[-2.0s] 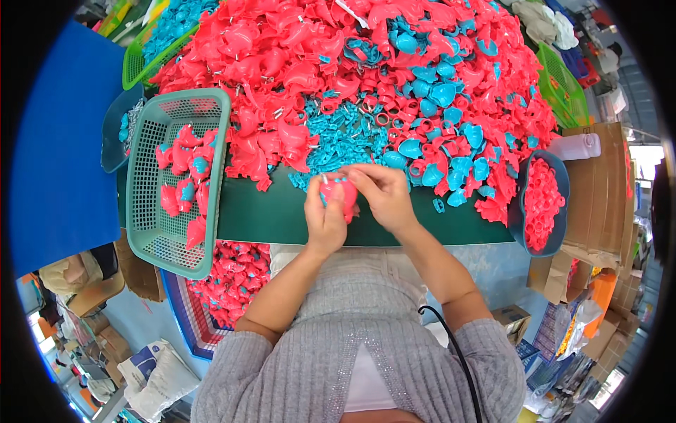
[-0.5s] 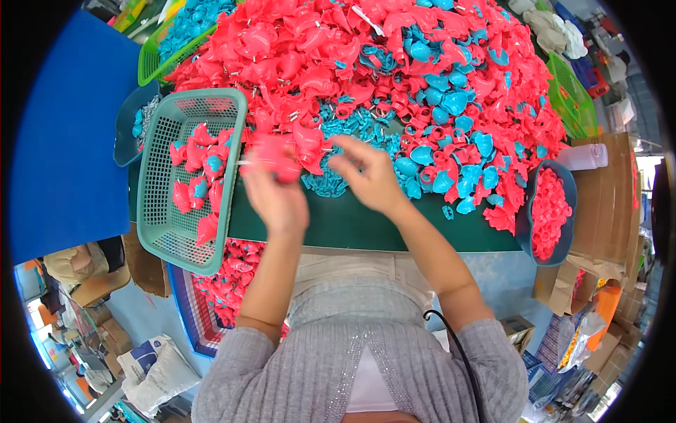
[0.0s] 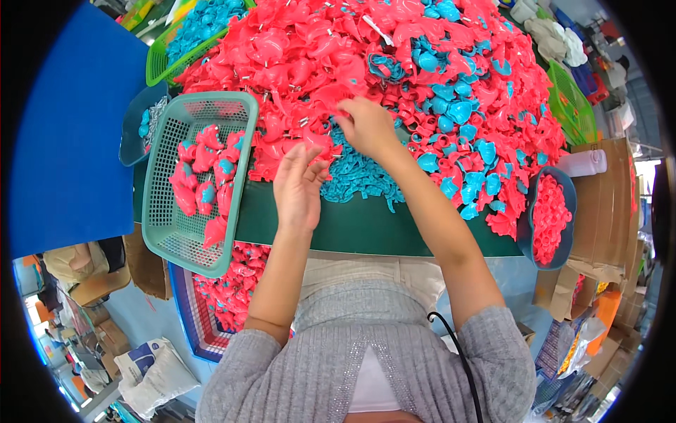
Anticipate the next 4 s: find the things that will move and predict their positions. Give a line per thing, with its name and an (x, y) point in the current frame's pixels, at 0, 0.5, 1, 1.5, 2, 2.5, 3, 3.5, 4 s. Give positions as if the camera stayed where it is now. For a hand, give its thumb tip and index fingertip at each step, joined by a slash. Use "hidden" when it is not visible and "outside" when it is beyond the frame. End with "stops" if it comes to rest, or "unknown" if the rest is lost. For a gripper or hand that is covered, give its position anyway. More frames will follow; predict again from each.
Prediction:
red toy body shell with metal pin: hidden hidden hidden hidden (359, 178) (359, 177) (365, 181) (379, 200) (368, 191)
left hand: (297, 149)/(304, 143) (321, 160)/(319, 152) (315, 164)/(312, 158) (336, 159)/(325, 150) (356, 185)/(352, 162) (361, 176)/(356, 163) (370, 178)/(370, 167) (376, 199)/(379, 185) (375, 190)/(369, 177)
right hand: (340, 120)/(343, 108) (353, 114)/(358, 98) (312, 102)/(311, 92) (387, 117)/(391, 110) (379, 148)/(373, 133) (379, 148)/(370, 136) (383, 175)/(379, 169) (379, 183)/(379, 180) (415, 157)/(427, 160)

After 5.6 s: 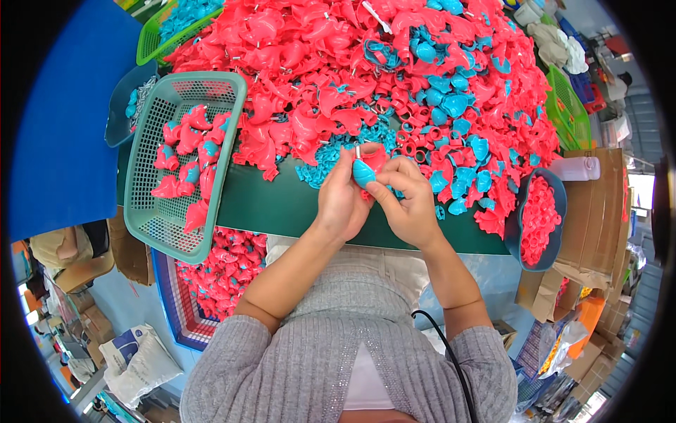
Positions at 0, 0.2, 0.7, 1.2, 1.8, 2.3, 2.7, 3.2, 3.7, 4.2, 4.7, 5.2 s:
red toy body shell with metal pin: (373, 163) (375, 165) (355, 174) (355, 174) (353, 173) (352, 171) (364, 189) (361, 191) (347, 175) (354, 175) (353, 170) (348, 177)
blue plastic belly piece: (363, 173) (364, 177) (343, 184) (341, 186) (334, 173) (333, 172) (348, 187) (348, 188) (331, 178) (338, 178) (337, 174) (334, 187)
left hand: (338, 150)/(373, 147) (343, 149)/(377, 149) (342, 159)/(356, 155) (342, 159)/(356, 156) (356, 168)/(356, 157) (353, 164)/(356, 156) (332, 152)/(371, 169) (337, 161)/(369, 174) (320, 152)/(353, 156) (329, 152)/(358, 157) (331, 148)/(359, 154) (335, 157)/(351, 163)
right hand: (372, 187)/(374, 181) (371, 194)/(375, 187) (431, 144)/(438, 133) (459, 101)/(473, 101) (394, 141)/(399, 138) (390, 143)/(388, 136) (380, 179)/(377, 169) (381, 175)/(381, 163) (448, 142)/(458, 131) (503, 141)/(502, 130) (498, 141)/(500, 131) (425, 109)/(425, 89)

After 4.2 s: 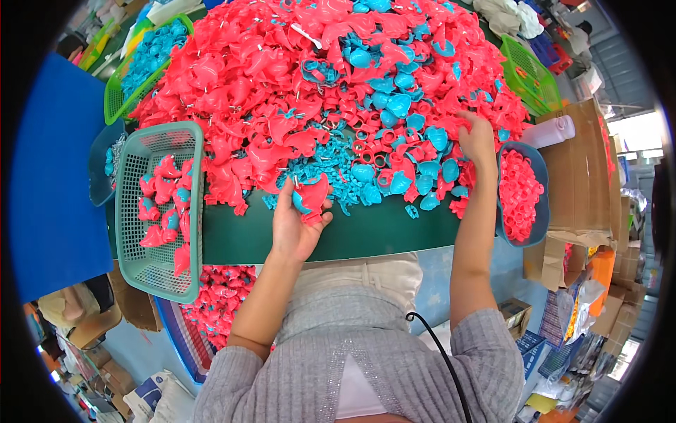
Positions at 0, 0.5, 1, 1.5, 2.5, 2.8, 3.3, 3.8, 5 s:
red toy body shell with metal pin: (314, 196) (311, 191) (309, 199) (316, 197) (320, 199) (321, 201) (319, 206) (330, 217) (294, 182)
blue plastic belly piece: (299, 202) (296, 198) (298, 211) (305, 210) (309, 201) (312, 205) (310, 214) (319, 223) hidden
red toy body half: hidden hidden hidden hidden (326, 198) (327, 200) (324, 205) (335, 216) (296, 179)
left hand: (285, 180)/(315, 177) (286, 175)/(314, 175) (291, 183)/(309, 185) (297, 182)/(312, 182) (284, 176)/(326, 169) (286, 183)/(328, 178) (327, 205)/(327, 188) (344, 231)/(332, 192) (277, 178)/(293, 170)
right hand: (461, 124)/(458, 113) (454, 126)/(455, 116) (365, 116)/(357, 97) (445, 99)/(458, 87) (329, 222)/(325, 182) (331, 227)/(324, 185) (337, 229)/(325, 192) (344, 242)/(331, 200) (359, 159)/(364, 156)

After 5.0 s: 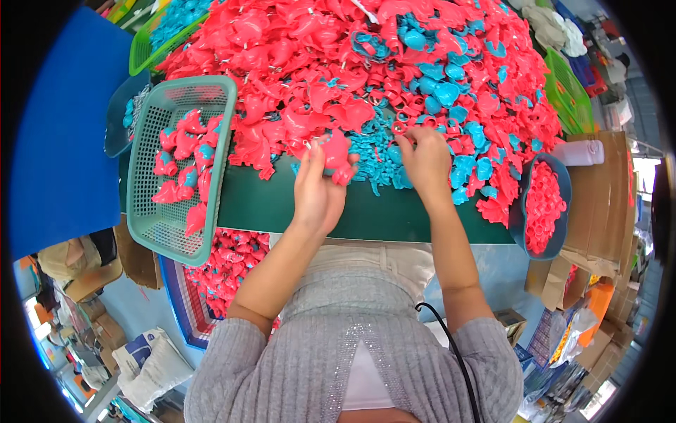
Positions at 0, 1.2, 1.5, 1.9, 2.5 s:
red toy body shell with metal pin: (334, 152) (323, 151) (184, 137) (169, 164) (169, 164)
blue plastic belly piece: hidden hidden (187, 151) (169, 164) (169, 164)
red toy body half: (336, 149) (324, 148) (185, 133) (169, 159) (169, 159)
red toy body shell: (353, 113) (353, 113) (353, 113) (340, 153) (346, 168)
left hand: (315, 144)/(332, 140) (295, 154)/(327, 136) (166, 161)/(198, 120) (349, 156)/(340, 122) (351, 167)/(346, 158)
right hand: (399, 141)/(405, 139) (336, 180)/(346, 151) (367, 117)/(373, 102) (359, 141)/(353, 130) (371, 141)/(375, 136)

